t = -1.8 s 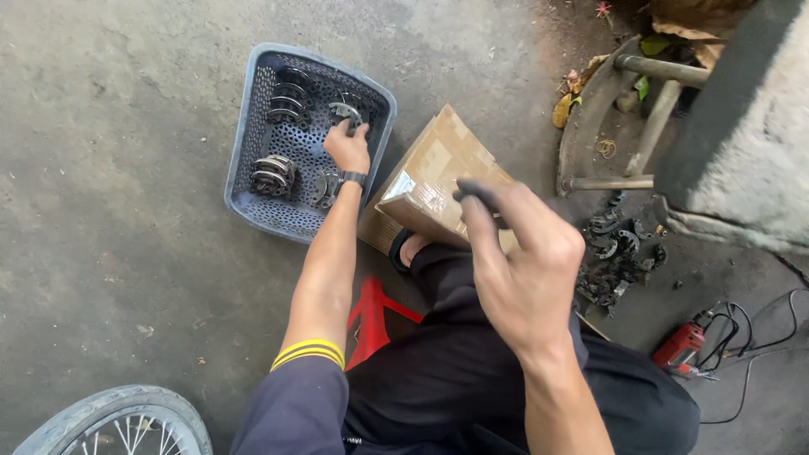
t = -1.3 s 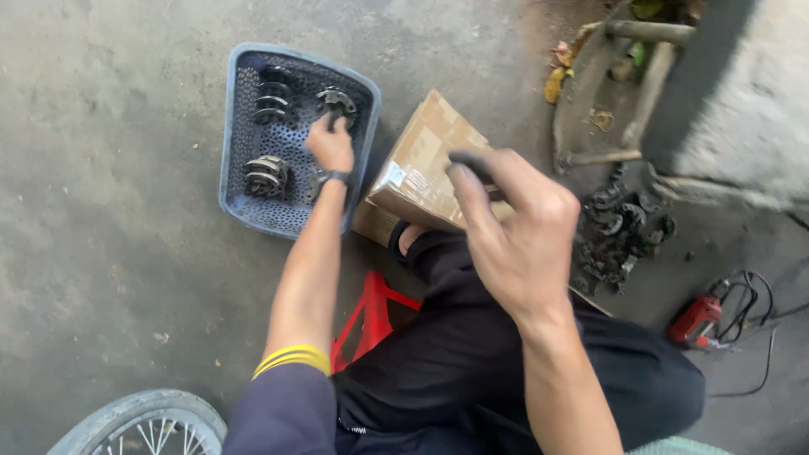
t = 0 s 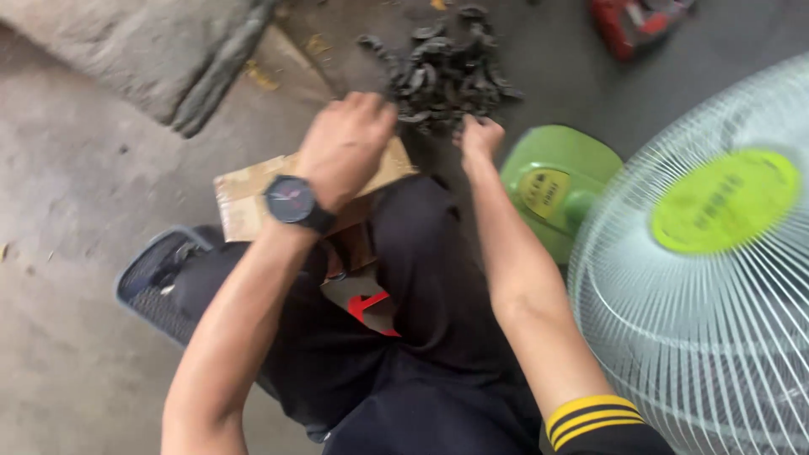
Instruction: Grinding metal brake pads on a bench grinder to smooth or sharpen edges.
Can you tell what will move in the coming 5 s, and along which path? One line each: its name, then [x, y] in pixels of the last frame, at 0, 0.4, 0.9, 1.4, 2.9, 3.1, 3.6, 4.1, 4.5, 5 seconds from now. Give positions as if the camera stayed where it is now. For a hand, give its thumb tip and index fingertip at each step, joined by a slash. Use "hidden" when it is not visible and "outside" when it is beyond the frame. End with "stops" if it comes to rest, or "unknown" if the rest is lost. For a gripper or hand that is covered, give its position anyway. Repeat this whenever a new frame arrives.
curved metal brake shoe: hidden hidden [423, 128] [420, 133] [212, 107] [205, 111] [211, 109] [212, 111] [216, 108] [196, 118]
left hand: [377, 131]/[381, 118] [368, 136]/[362, 111] [340, 144]/[331, 121] [328, 135]/[318, 116] [185, 138]/[176, 125] [177, 135]/[166, 129] [179, 131]/[166, 122] [186, 137]/[173, 126] [192, 131]/[180, 120] [175, 149]/[161, 138]
right hand: [466, 115]/[464, 120] [467, 111]/[467, 115] [422, 134]/[432, 122] [417, 135]/[423, 129] [241, 103]/[236, 99] [239, 100]/[234, 93] [252, 97]/[246, 85] [241, 98]/[235, 90] [248, 91]/[243, 81] [221, 103]/[213, 95]

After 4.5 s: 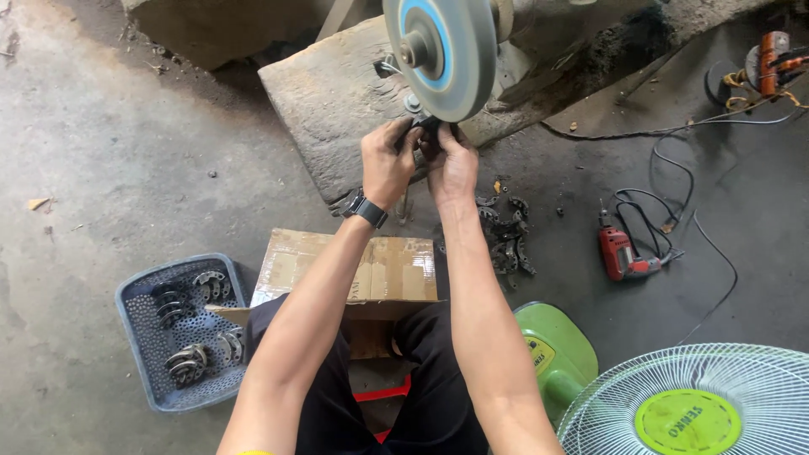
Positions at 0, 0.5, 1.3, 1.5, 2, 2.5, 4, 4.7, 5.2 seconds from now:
curved metal brake shoe: [427, 123] [412, 121] [418, 124] [427, 126] [407, 123] [413, 123] [412, 120] [415, 124] [405, 125]
left hand: [418, 130]/[413, 119] [398, 133]/[393, 123] [409, 140]/[404, 129] [418, 134]/[413, 122] [390, 145]/[386, 139] [404, 150]/[401, 145] [402, 148]/[395, 145] [406, 136]/[401, 124] [388, 147]/[383, 132]
right hand: [445, 123]/[442, 115] [425, 120]/[421, 112] [435, 120]/[431, 110] [448, 121]/[444, 112] [417, 125]/[412, 117] [424, 120]/[419, 110] [425, 119]/[421, 110] [434, 119]/[433, 111] [417, 128]/[411, 121]

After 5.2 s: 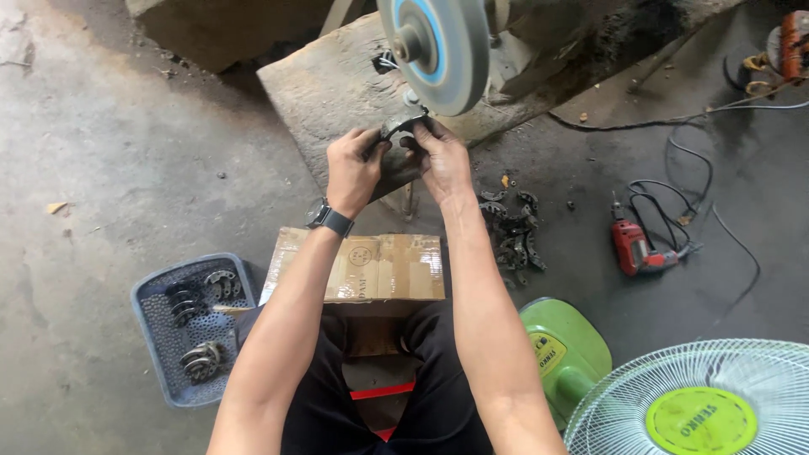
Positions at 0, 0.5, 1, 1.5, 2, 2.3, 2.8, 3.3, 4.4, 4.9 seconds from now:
curved metal brake shoe: [404, 123] [404, 119] [393, 111] [406, 117] [394, 117] [411, 124] [425, 124] [439, 124] [440, 122] [446, 134]
left hand: [387, 145]/[382, 131] [392, 140]/[387, 123] [376, 137]/[370, 123] [395, 144]/[391, 132] [377, 142]/[372, 127] [396, 143]/[391, 126] [407, 130]/[400, 125] [426, 125]/[422, 121] [426, 132]/[421, 120] [427, 138]/[428, 123]
right hand: [417, 125]/[411, 118] [419, 119]/[417, 114] [409, 117]/[402, 111] [421, 119]/[417, 109] [406, 123]/[399, 118] [429, 120]/[425, 110] [442, 127]/[437, 120] [462, 120]/[454, 112] [461, 117]/[452, 111] [472, 118]/[467, 107]

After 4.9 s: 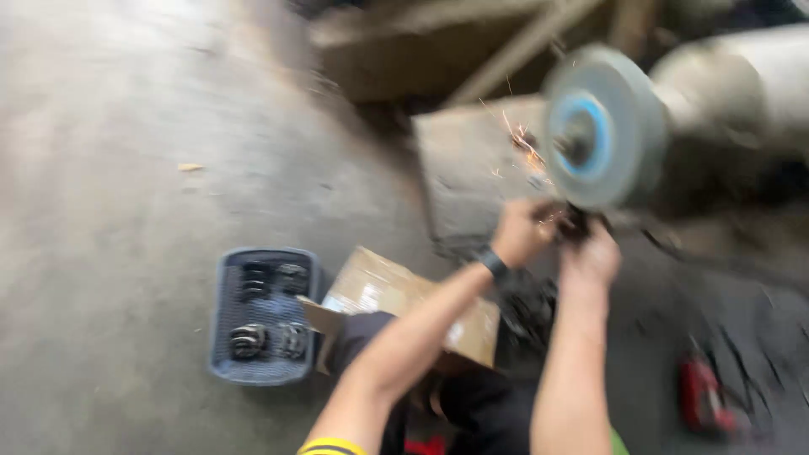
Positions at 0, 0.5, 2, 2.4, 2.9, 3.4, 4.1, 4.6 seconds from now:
curved metal brake shoe: [568, 217] [573, 210] [537, 196] [539, 198] [535, 191] [561, 201] [541, 198] [548, 199]
left hand: [556, 215]/[561, 203] [555, 212]/[555, 198] [524, 194]/[525, 186] [515, 202]/[518, 192] [516, 199]/[516, 186] [542, 199]/[538, 199] [526, 217]/[524, 215] [519, 202]/[534, 191]
right hand: [594, 213]/[592, 201] [600, 209]/[592, 197] [542, 207]/[531, 201] [544, 210]/[539, 201] [543, 198]/[537, 191] [573, 215]/[560, 210] [559, 202]/[553, 198] [551, 211]/[546, 203]

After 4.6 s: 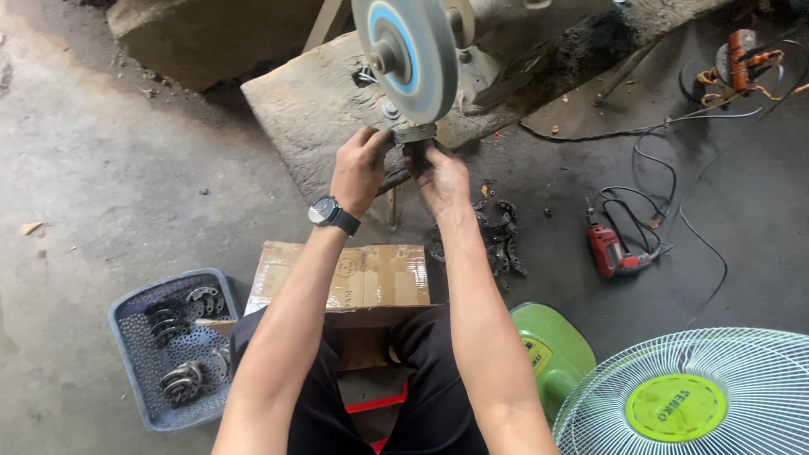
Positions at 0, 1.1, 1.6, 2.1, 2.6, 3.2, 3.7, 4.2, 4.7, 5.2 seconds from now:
curved metal brake shoe: [415, 133] [342, 193] [164, 331] [170, 346] [187, 324] hidden hidden hidden hidden hidden
curved metal brake shoe: hidden hidden hidden hidden hidden hidden hidden [455, 195] [454, 193] [494, 205]
left hand: [383, 147]/[391, 130] [343, 225]/[344, 209] [204, 349]/[191, 328] [191, 342]/[189, 347] [204, 321]/[199, 321] [140, 319]/[143, 309] [317, 296]/[327, 280] [480, 283]/[504, 254] [476, 289]/[480, 255] [472, 233]/[473, 193]
right hand: [427, 142]/[420, 136] [354, 170]/[341, 181] [161, 303]/[172, 300] [56, 400]/[44, 387] [55, 386]/[43, 370] [96, 323]/[104, 307] [410, 236]/[419, 236] [468, 214]/[477, 217] [448, 195]/[463, 191] [490, 214]/[499, 195]

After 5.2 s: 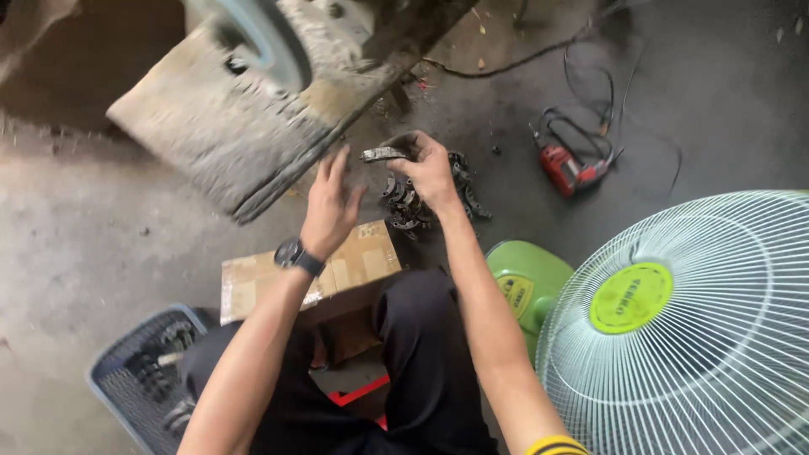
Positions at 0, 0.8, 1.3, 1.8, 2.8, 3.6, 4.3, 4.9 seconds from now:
curved metal brake shoe: [384, 153] [286, 136] [273, 136] [275, 135] [276, 143] [268, 137] [267, 138] [275, 134]
left hand: [363, 184]/[347, 146] [271, 156]/[270, 149] [259, 147]/[253, 141] [269, 146]/[261, 138] [274, 155]/[264, 144] [265, 154]/[254, 141] [257, 162]/[245, 145] [265, 146]/[256, 138]
right hand: [389, 164]/[390, 143] [318, 135]/[315, 126] [307, 136]/[304, 126] [308, 128]/[306, 116] [305, 126]/[301, 117] [300, 129]/[298, 120] [297, 135]/[291, 129] [308, 130]/[306, 119]

